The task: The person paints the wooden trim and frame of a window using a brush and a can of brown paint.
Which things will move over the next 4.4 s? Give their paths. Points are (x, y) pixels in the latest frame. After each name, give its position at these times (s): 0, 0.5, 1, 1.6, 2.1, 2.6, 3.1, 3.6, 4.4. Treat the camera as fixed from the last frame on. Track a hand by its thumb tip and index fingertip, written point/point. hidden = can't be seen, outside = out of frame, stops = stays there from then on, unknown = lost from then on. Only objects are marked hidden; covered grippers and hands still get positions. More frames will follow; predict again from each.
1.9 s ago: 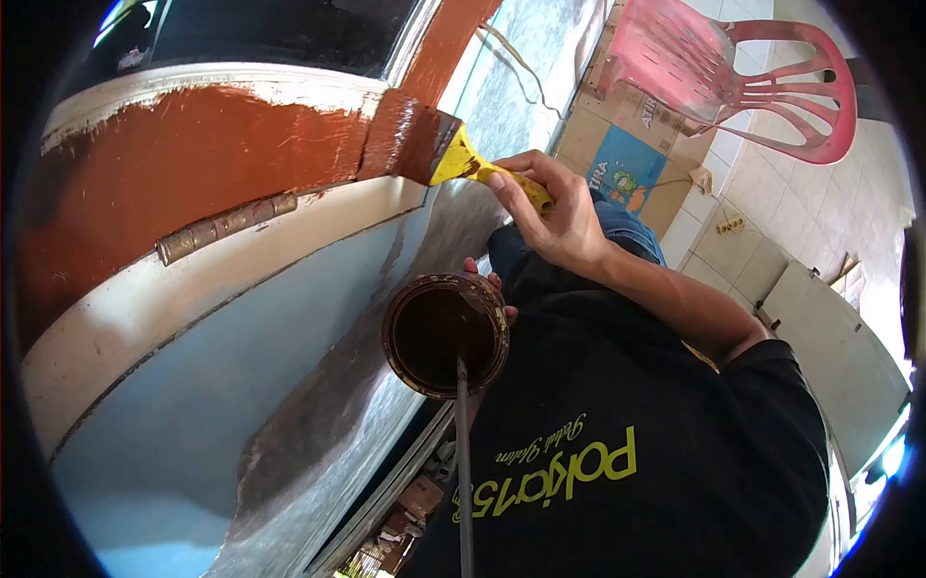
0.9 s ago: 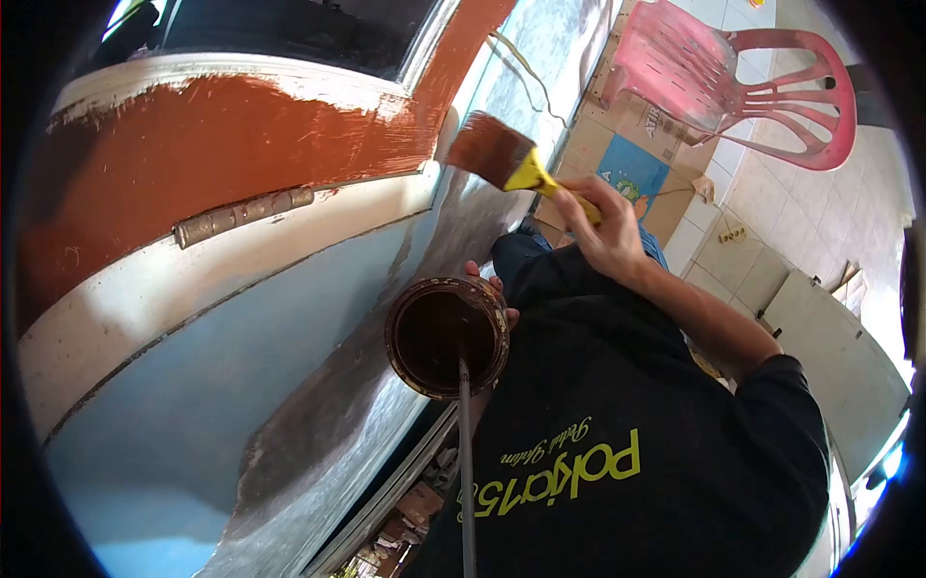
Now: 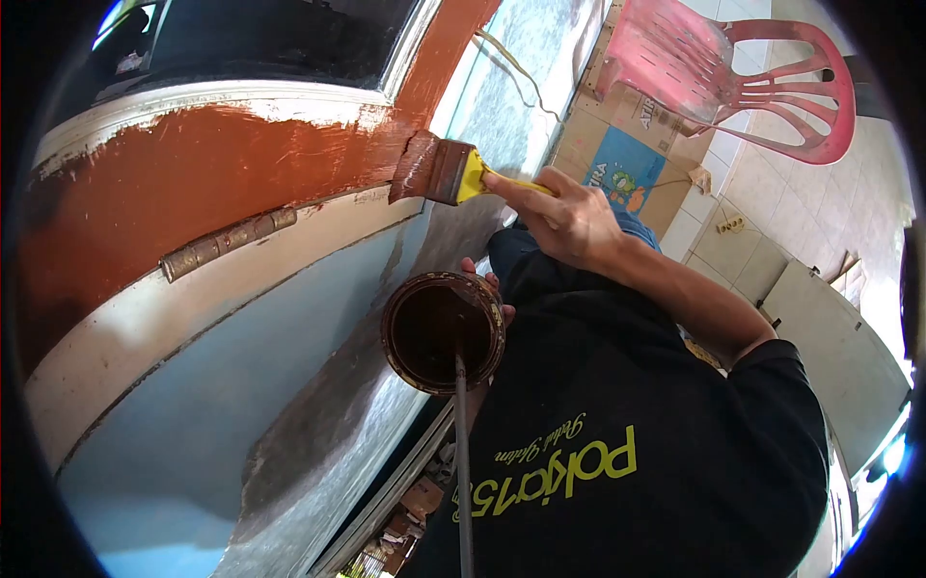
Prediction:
yellow-handled paintbrush: (470, 175) (459, 163) (508, 179) (498, 166) (466, 165) (507, 150) (461, 212) (486, 214) (470, 182)
left hand: (411, 317)/(439, 274) (412, 317)/(442, 270) (420, 313)/(447, 272) (414, 318)/(445, 274) (415, 320)/(439, 273) (414, 310)/(446, 266) (414, 310)/(462, 264) (410, 322)/(441, 275) (416, 315)/(443, 276)
right hand: (522, 205)/(491, 180) (510, 196)/(479, 174) (545, 212)/(526, 186) (537, 198)/(519, 162) (504, 200)/(486, 174) (545, 191)/(532, 162) (502, 246)/(501, 215) (531, 251)/(549, 196) (509, 217)/(514, 200)

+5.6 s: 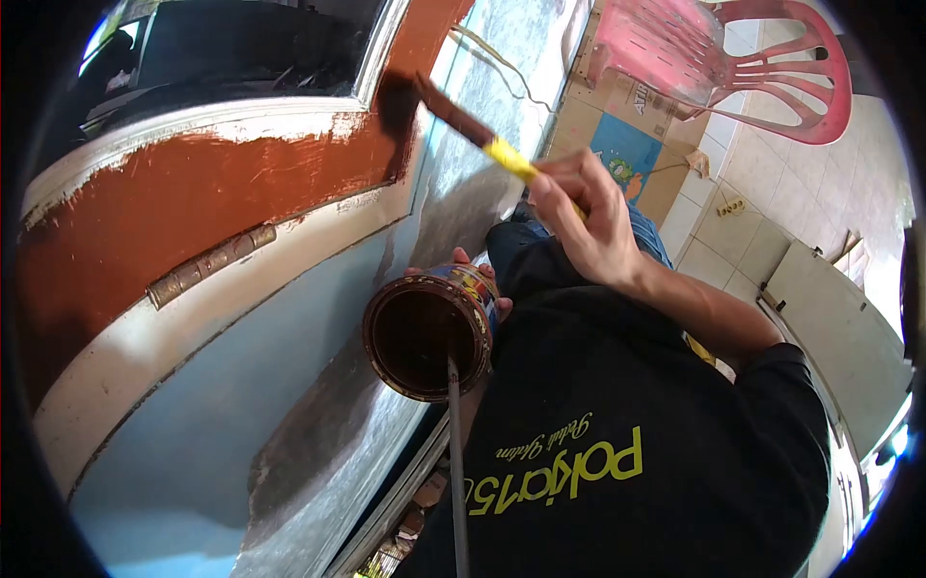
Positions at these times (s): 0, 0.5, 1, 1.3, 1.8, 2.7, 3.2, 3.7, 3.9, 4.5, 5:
yellow-handled paintbrush: (501, 150) (460, 213) (446, 226) (478, 137) (517, 106) (443, 181) (427, 211) (455, 192) (441, 184) (447, 182) (431, 198)
left hand: (407, 299)/(410, 270) (407, 295)/(411, 266) (405, 304)/(408, 270) (405, 300)/(408, 268) (405, 294)/(412, 266) (401, 286)/(449, 258) (401, 294)/(419, 262) (405, 294)/(418, 263) (405, 297)/(418, 264) (402, 301)/(420, 270) (399, 296)/(437, 268)
right hand: (537, 183)/(535, 174) (507, 237)/(507, 225) (492, 249)/(494, 238) (517, 167)/(515, 162) (555, 146)/(548, 141) (488, 212)/(489, 204) (481, 219)/(473, 213) (509, 208)/(500, 197) (495, 207)/(492, 182) (496, 213)/(491, 194) (482, 234)/(485, 207)

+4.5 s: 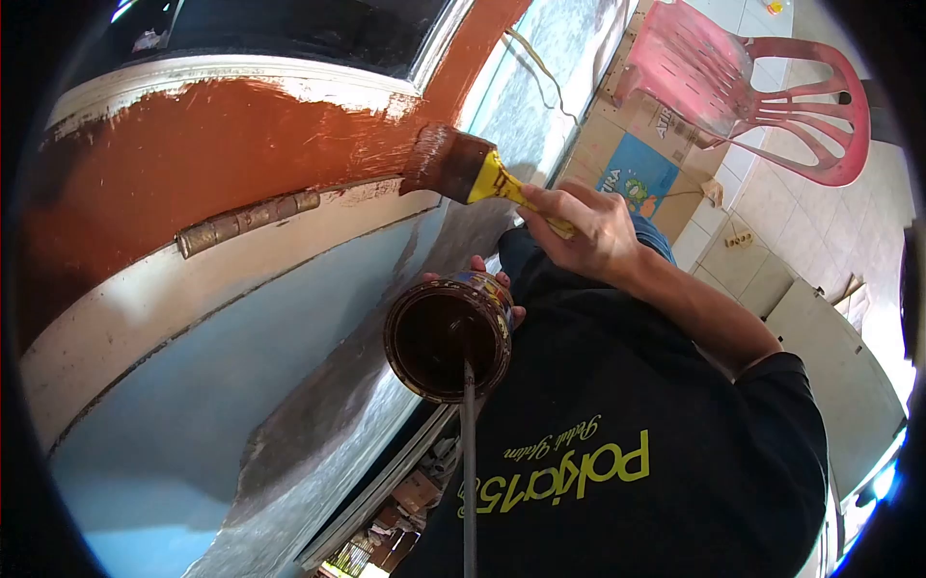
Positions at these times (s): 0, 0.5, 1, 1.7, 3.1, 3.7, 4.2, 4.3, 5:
yellow-handled paintbrush: (488, 176) (480, 187) (439, 200) (484, 179) (516, 188) (496, 160) (497, 161) (519, 169) (705, 154)
can of brown paint with stirring rod: (447, 340) (451, 337) (449, 339) (446, 342) (449, 343) (460, 350) (486, 350) (490, 350) (517, 299)
left hand: (422, 290)/(444, 261) (420, 285)/(464, 260) (419, 294)/(449, 264) (422, 307)/(439, 274) (427, 293)/(447, 272) (435, 317)/(448, 279) (450, 333)/(469, 292) (454, 335)/(474, 293) (453, 315)/(477, 270)
right hand: (531, 213)/(529, 193) (525, 228)/(532, 203) (500, 252)/(508, 221) (530, 217)/(525, 194) (550, 227)/(554, 202) (539, 203)/(542, 181) (531, 197)/(538, 179) (550, 200)/(556, 185) (773, 225)/(758, 184)

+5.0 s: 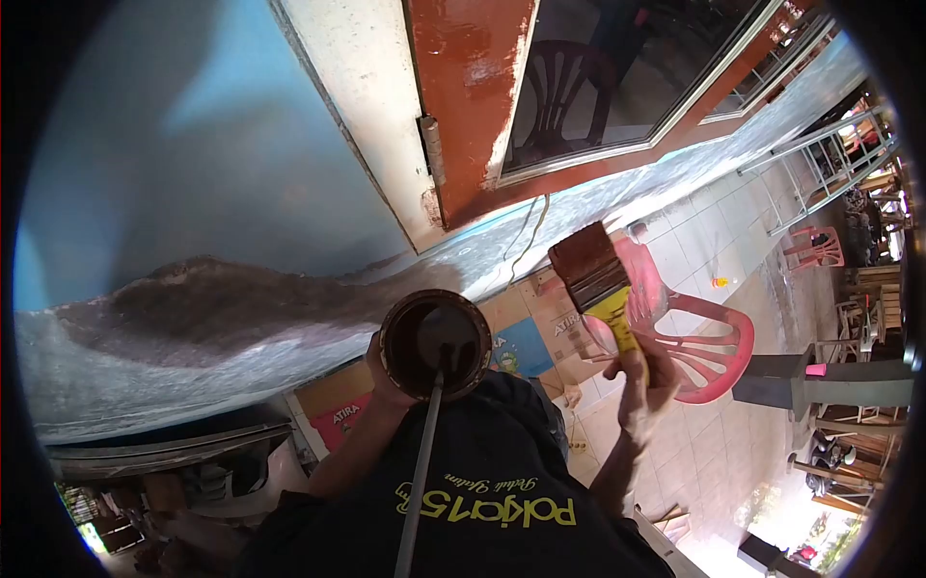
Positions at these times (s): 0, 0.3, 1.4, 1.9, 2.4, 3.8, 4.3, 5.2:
yellow-handled paintbrush: (609, 306) (657, 353) (532, 278) (478, 272) (594, 306) (490, 349) (539, 355) (545, 356)
can of brown paint with stirring rod: (434, 345) (460, 340) (413, 354) (394, 343) (404, 343) (454, 353) (450, 347) (454, 339)
left hand: (380, 328)/(422, 309) (401, 317)/(440, 301) (403, 327)/(444, 314) (394, 313)/(437, 300) (393, 311)/(433, 299) (381, 314)/(429, 287) (384, 310)/(426, 281) (393, 309)/(433, 279)
right hand: (632, 352)/(631, 333) (716, 397)/(711, 369) (546, 325)/(556, 304) (484, 324)/(500, 294) (664, 352)/(636, 319) (510, 392)/(522, 355) (604, 385)/(594, 357) (610, 398)/(597, 363)

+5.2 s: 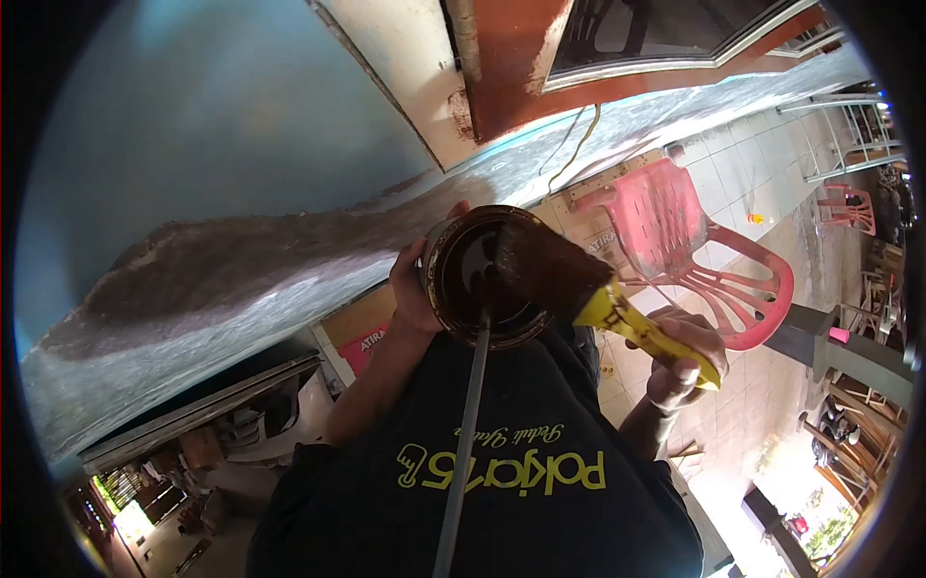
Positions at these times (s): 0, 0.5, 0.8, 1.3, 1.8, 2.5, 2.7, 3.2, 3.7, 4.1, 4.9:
yellow-handled paintbrush: (608, 308) (606, 298) (611, 294) (614, 293) (613, 287) (612, 281) (624, 269) (634, 238) (696, 125) outside outside
can of brown paint with stirring rod: (492, 276) (485, 268) (478, 255) (484, 252) (488, 253) (476, 257) (471, 258) (476, 248) (465, 257) (445, 270) (423, 282)
left hand: (417, 243)/(464, 203) (412, 231)/(464, 196) (402, 227)/(455, 196) (406, 224)/(451, 208) (393, 232)/(448, 204) (375, 241)/(427, 193) (387, 265)/(437, 196) (387, 220)/(454, 188) (385, 232)/(444, 205) (370, 251)/(420, 218) (360, 277)/(397, 242)
right hand: (683, 371)/(666, 320) (688, 356)/(667, 310) (701, 344)/(678, 300) (701, 347)/(678, 303) (711, 345)/(681, 297) (706, 345)/(684, 286) (708, 347)/(686, 283) (734, 287)/(697, 248) (796, 209)/(747, 137) (869, 152)/(806, 38) unknown

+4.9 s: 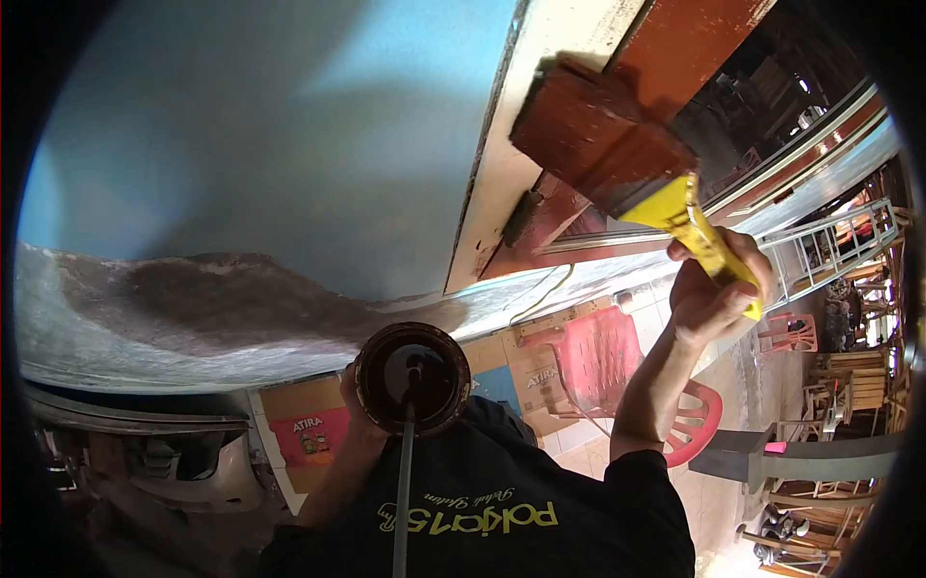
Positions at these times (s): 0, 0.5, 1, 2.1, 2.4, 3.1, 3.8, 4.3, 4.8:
yellow-handled paintbrush: (666, 207) (673, 204) (642, 234) (624, 234) (624, 230) (652, 229) (654, 218) (666, 212) (656, 196)
right hand: (745, 305)/(739, 233) (748, 301)/(735, 237) (720, 327)/(719, 269) (688, 334)/(692, 277) (694, 334)/(694, 274) (728, 336)/(715, 268) (740, 323)/(734, 248) (749, 316)/(737, 235) (734, 310)/(739, 234)

